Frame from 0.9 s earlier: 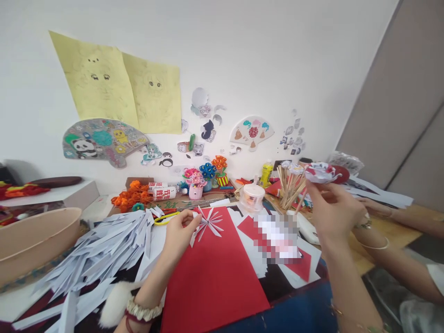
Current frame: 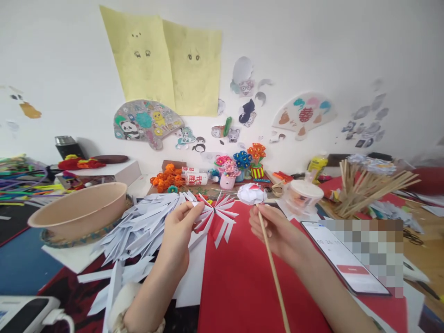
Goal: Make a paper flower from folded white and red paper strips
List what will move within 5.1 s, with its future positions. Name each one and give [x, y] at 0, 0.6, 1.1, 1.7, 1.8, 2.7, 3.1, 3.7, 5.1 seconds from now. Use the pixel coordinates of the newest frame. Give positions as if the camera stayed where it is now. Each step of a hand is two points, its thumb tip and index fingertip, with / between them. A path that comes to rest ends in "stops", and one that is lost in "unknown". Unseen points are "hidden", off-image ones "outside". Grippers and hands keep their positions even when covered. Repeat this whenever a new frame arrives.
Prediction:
starburst of folded white and red paper strips: [214, 209] [220, 212] [234, 214] [247, 226] [249, 229] [255, 229] [226, 210] [213, 205] [215, 207]
white and red paper rose on a wooden stick: [252, 194] [256, 195] [249, 214] [236, 216] [236, 216] [236, 216] [236, 216] [238, 217] [241, 213]
left hand: [208, 204]/[200, 217] [213, 207]/[207, 219] [219, 209]/[222, 220] [233, 243]/[242, 244] [231, 246]/[242, 245] [233, 244]/[244, 243] [217, 204]/[214, 213] [202, 200]/[197, 219] [205, 203]/[203, 215]
right hand: [254, 205]/[256, 219] [258, 205]/[257, 212] [250, 221]/[255, 229] [247, 231]/[245, 221] [252, 230]/[249, 225] [258, 232]/[253, 226] [254, 209]/[252, 203] [242, 237]/[250, 245] [244, 235]/[260, 245]

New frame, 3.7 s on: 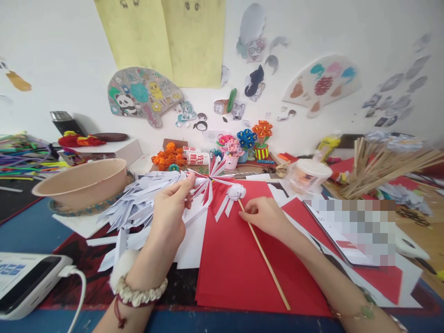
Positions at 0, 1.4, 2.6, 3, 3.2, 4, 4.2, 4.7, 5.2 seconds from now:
starburst of folded white and red paper strips: [210, 179] [213, 181] [247, 212] [242, 208] [243, 207] [248, 225] [252, 229] [246, 219] [244, 216]
left hand: [199, 174]/[194, 193] [202, 177]/[200, 189] [236, 208]/[236, 210] [229, 204]/[231, 208] [231, 207]/[232, 210] [235, 225]/[240, 234] [235, 226]/[241, 237] [232, 212]/[234, 217] [229, 213]/[230, 214]
right hand: [240, 213]/[247, 220] [242, 210]/[258, 220] [242, 217]/[243, 209] [238, 211]/[240, 210] [240, 213]/[244, 210] [261, 273]/[238, 216] [247, 252]/[238, 230] [240, 228]/[237, 219] [237, 223]/[233, 218]

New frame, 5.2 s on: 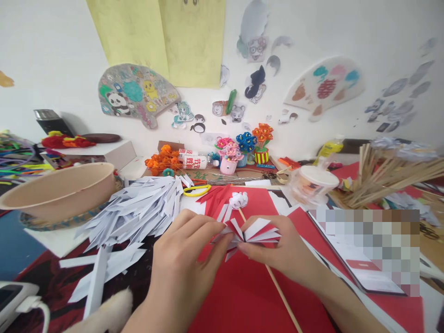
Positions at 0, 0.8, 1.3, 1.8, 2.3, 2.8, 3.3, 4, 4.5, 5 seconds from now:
starburst of folded white and red paper strips: [246, 238] [206, 200] [199, 195] [200, 196] [204, 197] [205, 201] [227, 221] [237, 231] [236, 227] [239, 227]
white and red paper rose on a wooden stick: [239, 200] [236, 197] [302, 184] [297, 202] [292, 224] [248, 188] [247, 204] stops
left hand: [228, 234]/[230, 236] [192, 206]/[186, 209] [182, 204]/[179, 208] [186, 207]/[180, 207] [189, 210]/[183, 209] [187, 207]/[182, 212] [214, 216]/[211, 226] [223, 229]/[219, 235] [218, 228]/[218, 241] [222, 229]/[222, 239]
right hand: [238, 246]/[233, 238] [243, 216]/[246, 225] [286, 204]/[280, 211] unknown

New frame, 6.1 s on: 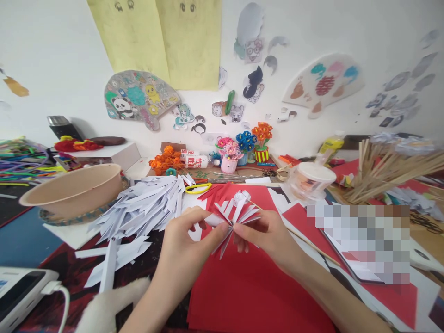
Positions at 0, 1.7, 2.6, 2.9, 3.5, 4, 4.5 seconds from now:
starburst of folded white and red paper strips: [233, 223] [205, 210] [234, 225] [234, 222] [234, 224] [236, 225] [237, 220]
white and red paper rose on a wooden stick: [242, 198] [242, 197] [232, 208] stops
left hand: [225, 222]/[222, 236] [203, 204]/[200, 224] [226, 225]/[221, 240] [222, 224]/[223, 233] [222, 223]/[225, 228] [219, 223]/[221, 227] [223, 223]/[228, 223]
right hand: [232, 225]/[233, 237] [252, 202]/[249, 208] [232, 229]/[235, 241] [232, 227]/[233, 233] [230, 230]/[234, 232] [230, 230]/[233, 232] [230, 228]/[233, 226]

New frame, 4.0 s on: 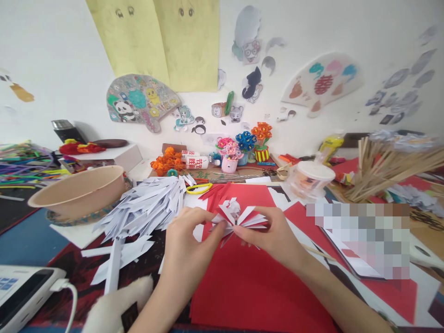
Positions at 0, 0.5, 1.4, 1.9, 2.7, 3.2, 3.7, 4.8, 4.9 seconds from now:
starburst of folded white and red paper strips: [237, 223] [237, 218] [240, 223] [242, 240] [238, 231] [239, 227] [237, 225] [236, 230] [236, 230]
left hand: [220, 221]/[222, 226] [224, 221]/[229, 221] [223, 222]/[227, 221] [232, 236]/[226, 246] [229, 229]/[211, 247] [228, 228]/[222, 240] [225, 225]/[220, 242] [232, 224]/[225, 243] [233, 226]/[229, 240]
right hand: [231, 228]/[234, 230] [230, 226]/[234, 225] [239, 221]/[239, 231] [244, 237]/[241, 253] [236, 230]/[238, 241] [236, 223]/[238, 241] [236, 224]/[235, 232] [232, 241]/[238, 242] [233, 239]/[238, 242]

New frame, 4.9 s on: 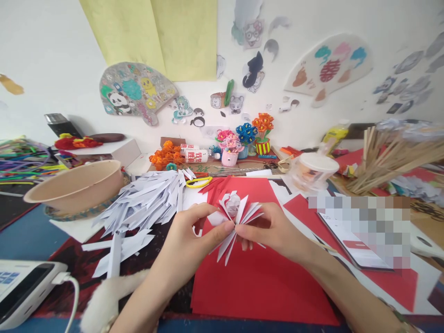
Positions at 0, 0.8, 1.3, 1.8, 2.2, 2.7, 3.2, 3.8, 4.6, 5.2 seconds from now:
starburst of folded white and red paper strips: [236, 224] [241, 231] [243, 231] [245, 236] [245, 234] [241, 228] [245, 229] [244, 221] [247, 211] [250, 208]
left hand: [232, 220]/[229, 233] [249, 231]/[248, 233] [252, 233]/[245, 237] [250, 234]/[250, 245] [247, 235]/[244, 240] [239, 227]/[236, 240] [244, 227]/[236, 238] [238, 220]/[236, 229] [244, 212]/[236, 219] [258, 212]/[254, 210]
right hand: [233, 232]/[237, 235] [239, 235]/[238, 237] [240, 232]/[242, 236] [242, 238]/[244, 239] [242, 238]/[244, 240] [239, 233]/[238, 233] [242, 231]/[243, 233] [241, 222]/[237, 222] [247, 216]/[235, 215] [243, 213]/[238, 211]

